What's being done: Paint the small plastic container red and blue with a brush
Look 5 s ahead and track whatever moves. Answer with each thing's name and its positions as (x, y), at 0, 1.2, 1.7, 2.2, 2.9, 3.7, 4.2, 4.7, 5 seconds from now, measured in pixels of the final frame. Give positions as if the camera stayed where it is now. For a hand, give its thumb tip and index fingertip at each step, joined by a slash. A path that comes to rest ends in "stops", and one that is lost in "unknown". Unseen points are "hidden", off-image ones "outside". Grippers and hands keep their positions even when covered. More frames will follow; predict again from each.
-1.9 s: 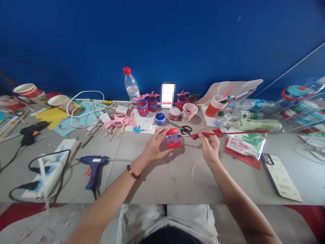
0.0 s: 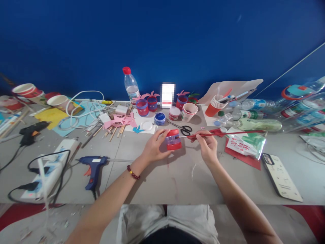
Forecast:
red and blue painted plastic container: (173, 140) (172, 139) (171, 139) (171, 138) (171, 139) (169, 137) stops
long red paintbrush: (217, 135) (221, 137) (219, 143) (219, 145) (219, 142) (224, 152) (221, 161) (219, 168) (221, 159)
left hand: (173, 151)/(170, 130) (173, 149)/(169, 128) (173, 148)/(169, 128) (173, 148)/(169, 128) (173, 148)/(169, 128) (172, 147)/(164, 127) stops
right hand: (197, 134)/(196, 136) (199, 135)/(198, 137) (193, 141)/(189, 142) (192, 143)/(189, 143) (195, 140)/(192, 141) (194, 143)/(190, 141) (189, 148)/(183, 147) (187, 150)/(182, 148) (192, 147)/(188, 145)

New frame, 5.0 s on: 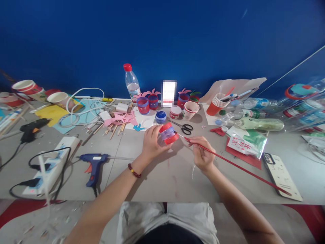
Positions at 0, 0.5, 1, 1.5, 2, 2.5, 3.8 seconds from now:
long red paintbrush: (222, 158) (228, 129) (185, 89) (175, 96) stops
right hand: (194, 145)/(189, 143) (200, 126)/(199, 126) (169, 103)/(167, 106) (164, 108)/(162, 111) stops

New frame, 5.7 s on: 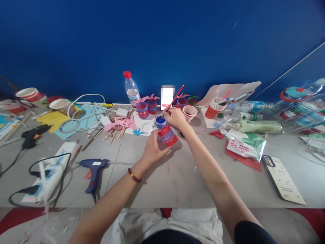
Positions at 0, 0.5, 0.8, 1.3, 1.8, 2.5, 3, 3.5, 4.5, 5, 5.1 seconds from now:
long red paintbrush: (174, 100) (175, 101) (175, 98) (172, 101) (172, 101) (174, 97) (174, 98) (174, 97) (172, 100) (189, 95) (196, 95)
right hand: (164, 112)/(162, 114) (163, 111)/(161, 114) (164, 110)/(162, 114) (163, 113)/(161, 116) (164, 113)/(162, 116) (164, 112)/(162, 116) (164, 111)/(163, 115) (165, 111)/(163, 114) (164, 111)/(162, 115) (170, 105)/(168, 109) (173, 104)/(170, 107)

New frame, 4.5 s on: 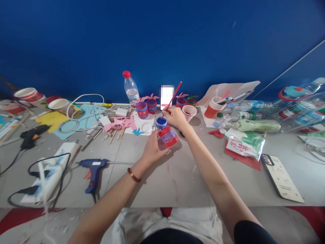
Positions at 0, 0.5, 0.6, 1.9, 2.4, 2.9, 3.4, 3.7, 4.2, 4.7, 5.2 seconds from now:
red and blue painted plastic container: (168, 137) (168, 137) (168, 137) (170, 138) (170, 138) (171, 137) (175, 141) (175, 141) (167, 136) (167, 141) (167, 141)
long red paintbrush: (172, 100) (189, 95) (196, 94) (207, 124) (209, 124) (218, 133) (199, 144) (197, 144) (213, 145) (209, 133) (213, 133)
left hand: (170, 147)/(163, 131) (169, 147)/(163, 130) (169, 147)/(163, 130) (170, 148)/(165, 131) (170, 148)/(164, 130) (172, 148)/(164, 130) (172, 154)/(168, 133) (174, 155)/(168, 130) (171, 148)/(160, 128) stops
right hand: (163, 111)/(162, 115) (169, 105)/(167, 109) (172, 103)/(170, 106) (193, 129)/(194, 127) (196, 127)/(196, 125) (203, 126)/(196, 124) (182, 149)/(182, 124) (181, 150)/(182, 125) (195, 133)/(191, 127) (192, 134)/(186, 140) (191, 134)/(186, 140)

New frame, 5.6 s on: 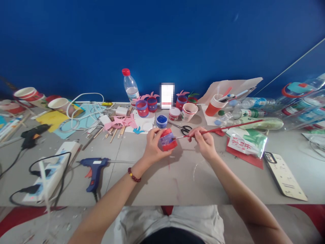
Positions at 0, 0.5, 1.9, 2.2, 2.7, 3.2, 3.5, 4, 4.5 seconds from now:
long red paintbrush: (215, 130) (217, 131) (211, 132) (216, 131) (226, 129) (221, 129) (220, 130) (226, 127) (221, 127)
right hand: (196, 130)/(191, 136) (192, 132)/(188, 139) (191, 134)/(187, 139) (192, 132)/(188, 138) (204, 126)/(198, 131) (201, 128)/(195, 132) (196, 129)/(191, 134) (203, 126)/(198, 130) (200, 128)/(194, 134)

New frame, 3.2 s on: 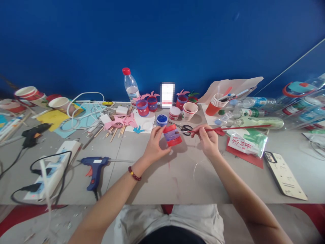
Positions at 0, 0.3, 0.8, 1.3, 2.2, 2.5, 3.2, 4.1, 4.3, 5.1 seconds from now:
long red paintbrush: (221, 129) (220, 129) (226, 126) (221, 127) (222, 129) (223, 126) (221, 134) (199, 145) (198, 144) (214, 141)
left hand: (170, 146)/(166, 126) (170, 147)/(168, 129) (169, 146)/(167, 128) (169, 146)/(165, 128) (168, 145)/(165, 127) (168, 145)/(166, 127) (170, 146)/(168, 128) (173, 150)/(169, 130) stops
right hand: (201, 127)/(195, 131) (196, 128)/(191, 134) (204, 125)/(198, 130) (200, 127)/(194, 133) (198, 129)/(193, 134) (200, 126)/(196, 132) (193, 131)/(189, 136) (182, 148)/(184, 127) (179, 148)/(183, 128) (193, 129)/(188, 125)

